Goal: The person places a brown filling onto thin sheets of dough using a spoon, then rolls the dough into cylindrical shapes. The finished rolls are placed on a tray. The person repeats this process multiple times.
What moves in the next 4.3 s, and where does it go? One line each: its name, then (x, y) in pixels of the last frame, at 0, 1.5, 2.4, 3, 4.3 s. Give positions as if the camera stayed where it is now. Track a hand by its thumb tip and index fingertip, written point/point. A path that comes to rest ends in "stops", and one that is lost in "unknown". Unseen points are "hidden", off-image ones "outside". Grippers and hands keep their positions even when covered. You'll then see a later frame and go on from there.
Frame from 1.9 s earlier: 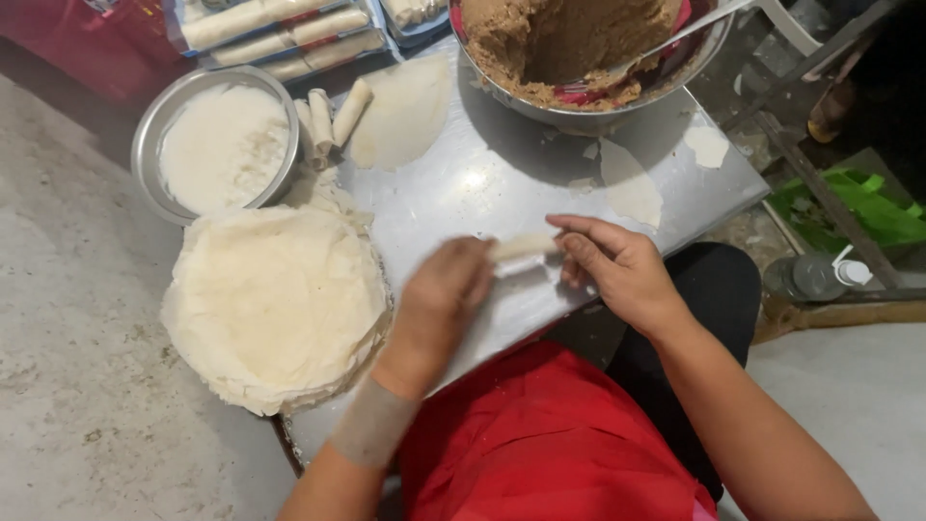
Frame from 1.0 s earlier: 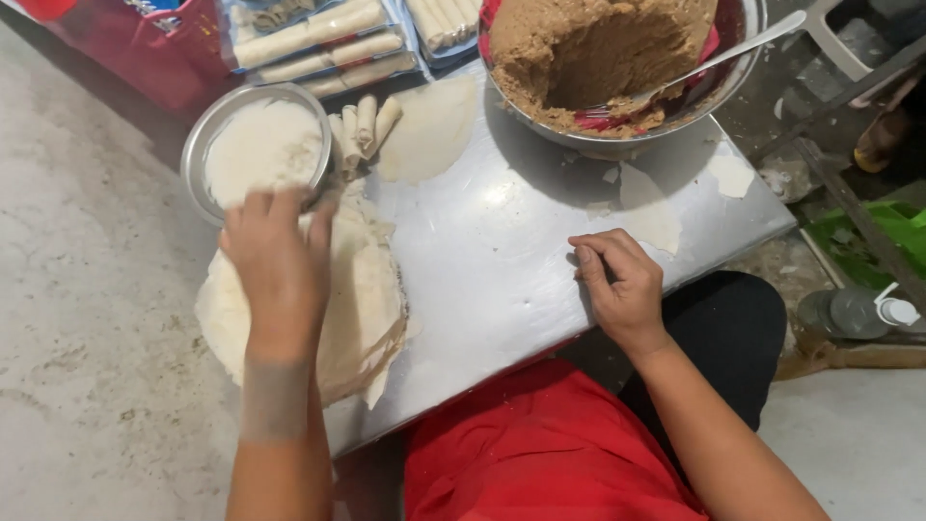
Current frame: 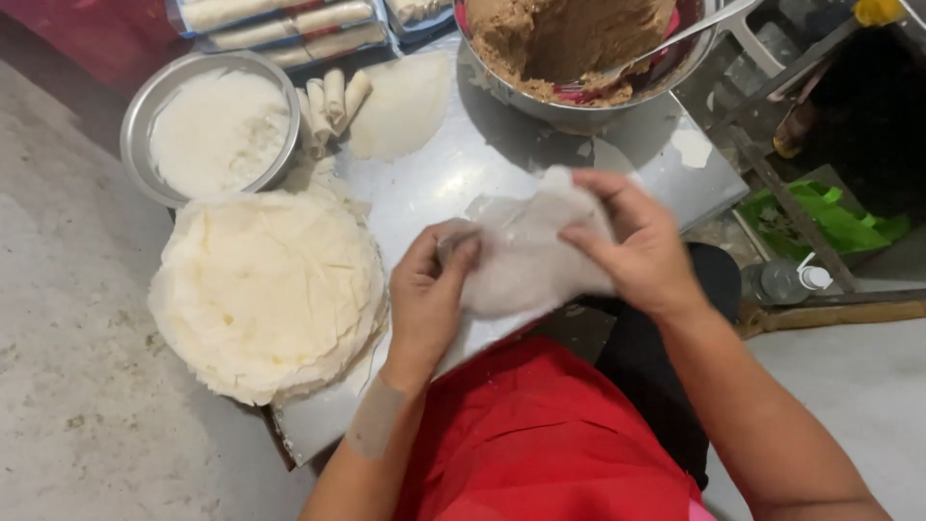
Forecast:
round spring roll wrapper: (531, 249) (520, 238) (515, 238) (505, 239) (504, 239)
metal fork: (666, 45) hidden (561, 283) (561, 284) hidden
left hand: (471, 245)/(469, 231) (469, 308)/(487, 288) (506, 314)/(497, 318) (497, 308)/(486, 301) (487, 308)/(478, 309)

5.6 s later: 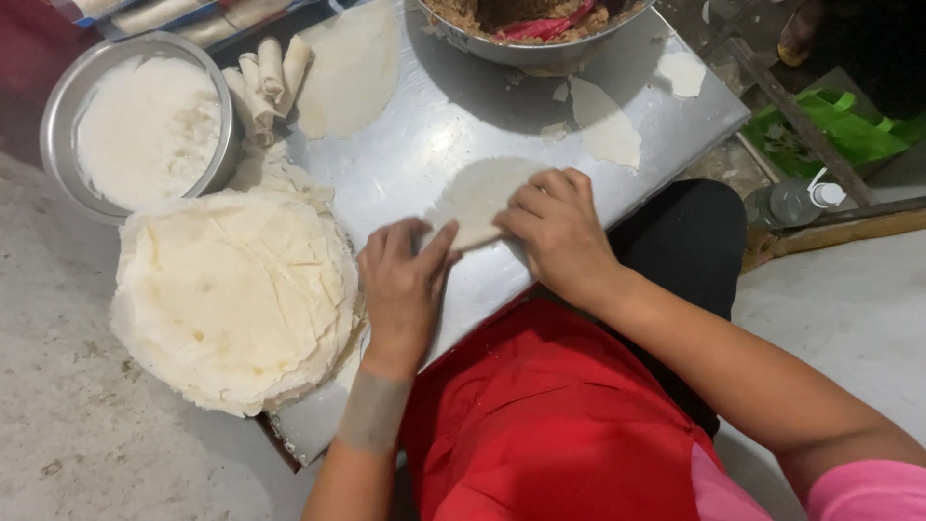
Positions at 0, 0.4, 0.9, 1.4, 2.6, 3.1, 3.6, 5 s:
round spring roll wrapper: (485, 207) (510, 213) (517, 212) (504, 229) (501, 200) hidden hidden (509, 202)
left hand: (463, 249)/(454, 226) (487, 258)/(477, 235) (505, 261)/(515, 244) (482, 254)/(487, 246) (486, 215)/(481, 208) (479, 216)/(479, 203) (457, 240)/(475, 219) (488, 218)/(491, 219)
right hand: (494, 221)/(494, 223) (513, 251)/(499, 257) (537, 232)/(553, 229) (527, 249)/(523, 243) (517, 207)/(523, 197) (390, 184)/(378, 140) (118, 142)/(198, 141) (540, 201)/(516, 184)

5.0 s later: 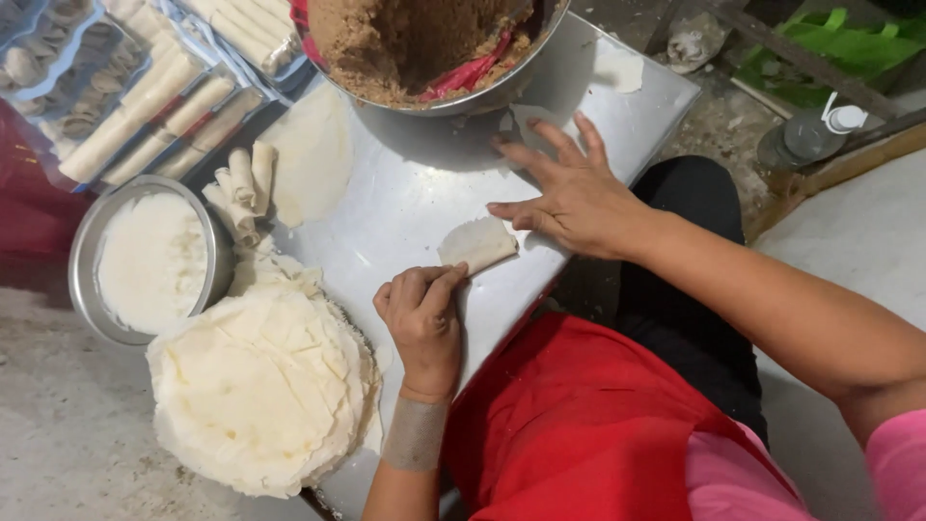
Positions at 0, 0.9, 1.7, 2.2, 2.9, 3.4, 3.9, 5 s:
round spring roll wrapper: (479, 246) (455, 222) (248, 172) (257, 180) stops
torn spring roll wrapper: (310, 156) (310, 156) (310, 156) (291, 186) (404, 228) (454, 255) (454, 245) (442, 266)
metal fork: (524, 2) (524, 2) (524, 2) (524, 2) (524, 2) (532, 7) hidden (524, 245)
left hand: (461, 270)/(464, 269) (455, 240)/(433, 207) (440, 254)/(436, 249) (401, 250)/(401, 243) (331, 265)/(326, 246) (427, 261)/(419, 235) (435, 261)/(414, 225) (487, 344)/(476, 345)
right hand: (506, 240)/(484, 225) (470, 215)/(466, 205) (284, 196)/(266, 154) (312, 174)/(314, 169) (498, 255)/(452, 278) outside unknown

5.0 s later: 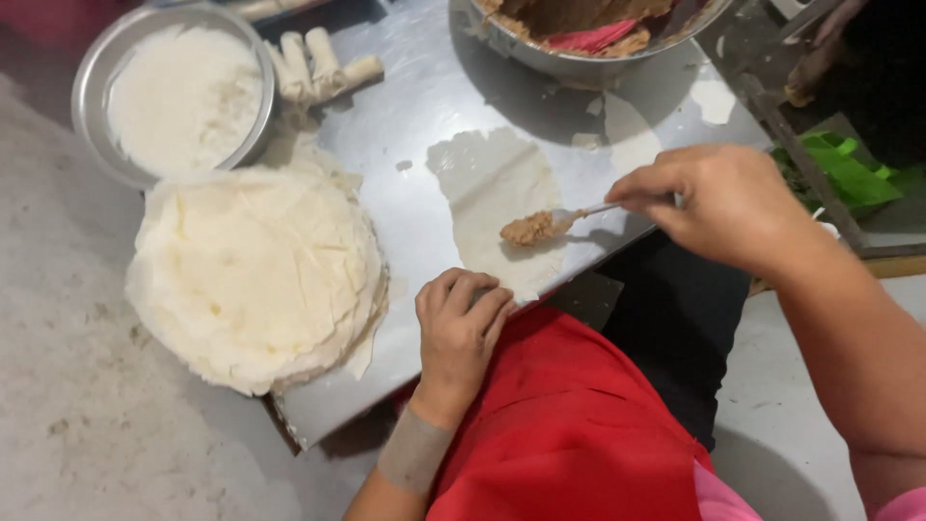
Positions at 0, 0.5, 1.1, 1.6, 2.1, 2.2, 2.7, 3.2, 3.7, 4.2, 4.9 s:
torn spring roll wrapper: (499, 207) (515, 207) (520, 206) (520, 201) (517, 214) (508, 222) (504, 215) (484, 202) (476, 198) (482, 207) (486, 206)
metal fork: (593, 211) (630, 220) (607, 235) (597, 231) (672, 5) (658, 14) (655, 0) stops
left hand: (515, 297)/(506, 294) (510, 301)/(500, 285) (508, 294)/(504, 292) (506, 292)/(506, 288) (533, 320)/(508, 283) (518, 315)/(509, 298) (501, 253)/(495, 246) (500, 247)/(491, 249) (496, 241)/(482, 232) (466, 253)/(460, 236) (468, 244)/(463, 229)
right hand: (634, 204)/(612, 195) (665, 205)/(649, 208) (640, 225)/(622, 225) (635, 219)/(608, 222) (733, 12)/outside (679, 13)/outside (558, 240)/(550, 229) (501, 247)/(509, 242) (490, 221)/(496, 220) (503, 238)/(497, 238) (512, 239)/(483, 245)

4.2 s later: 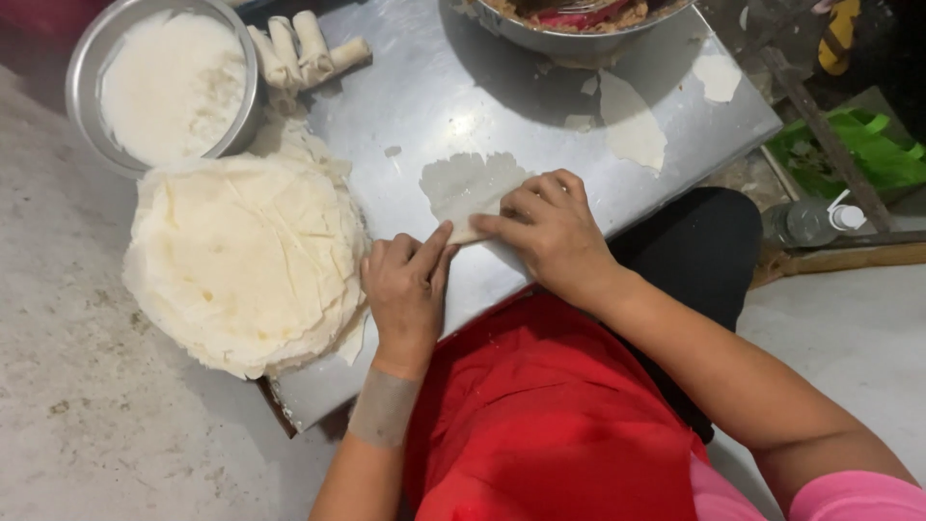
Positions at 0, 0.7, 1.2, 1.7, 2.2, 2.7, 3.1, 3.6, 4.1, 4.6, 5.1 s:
torn spring roll wrapper: (472, 203) (475, 201) (499, 205) (483, 208) (484, 206) (486, 207) (490, 208) (485, 209) (482, 205) (480, 200) (475, 202)
left hand: (456, 248)/(450, 231) (456, 240)/(451, 225) (486, 246)/(498, 238) (484, 244)/(492, 231) (481, 245)/(488, 239) (481, 246)/(485, 237) (481, 249)/(484, 238) (485, 252)/(486, 233) (475, 237)/(477, 226) (474, 222)/(470, 222) (478, 237)/(465, 220)
right hand: (492, 234)/(486, 234) (502, 234)/(473, 241) (559, 224)/(570, 233) (527, 216)/(533, 215) (519, 213)/(506, 221) (527, 223)/(517, 206) (529, 222)/(532, 211) (520, 232)/(517, 226) (508, 212)/(509, 211) (502, 200)/(509, 197) (497, 217)/(498, 202)

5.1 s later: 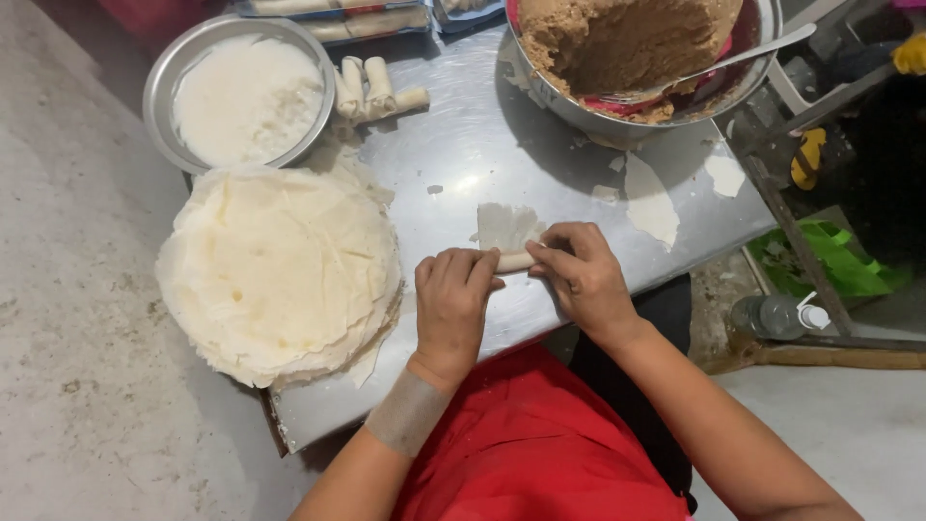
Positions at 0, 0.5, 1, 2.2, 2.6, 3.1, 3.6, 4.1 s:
left hand: (505, 276)/(496, 257) (502, 271)/(496, 255) (499, 272)/(495, 253) (491, 279)/(486, 265) (491, 276)/(485, 262) (491, 257)/(479, 254) stops
right hand: (529, 259)/(531, 246) (530, 259)/(531, 243) (528, 256)/(526, 244) (521, 266)/(518, 262) (521, 258)/(523, 257) (519, 249)/(524, 241) (524, 247)/(529, 244) (531, 243)/(532, 230)

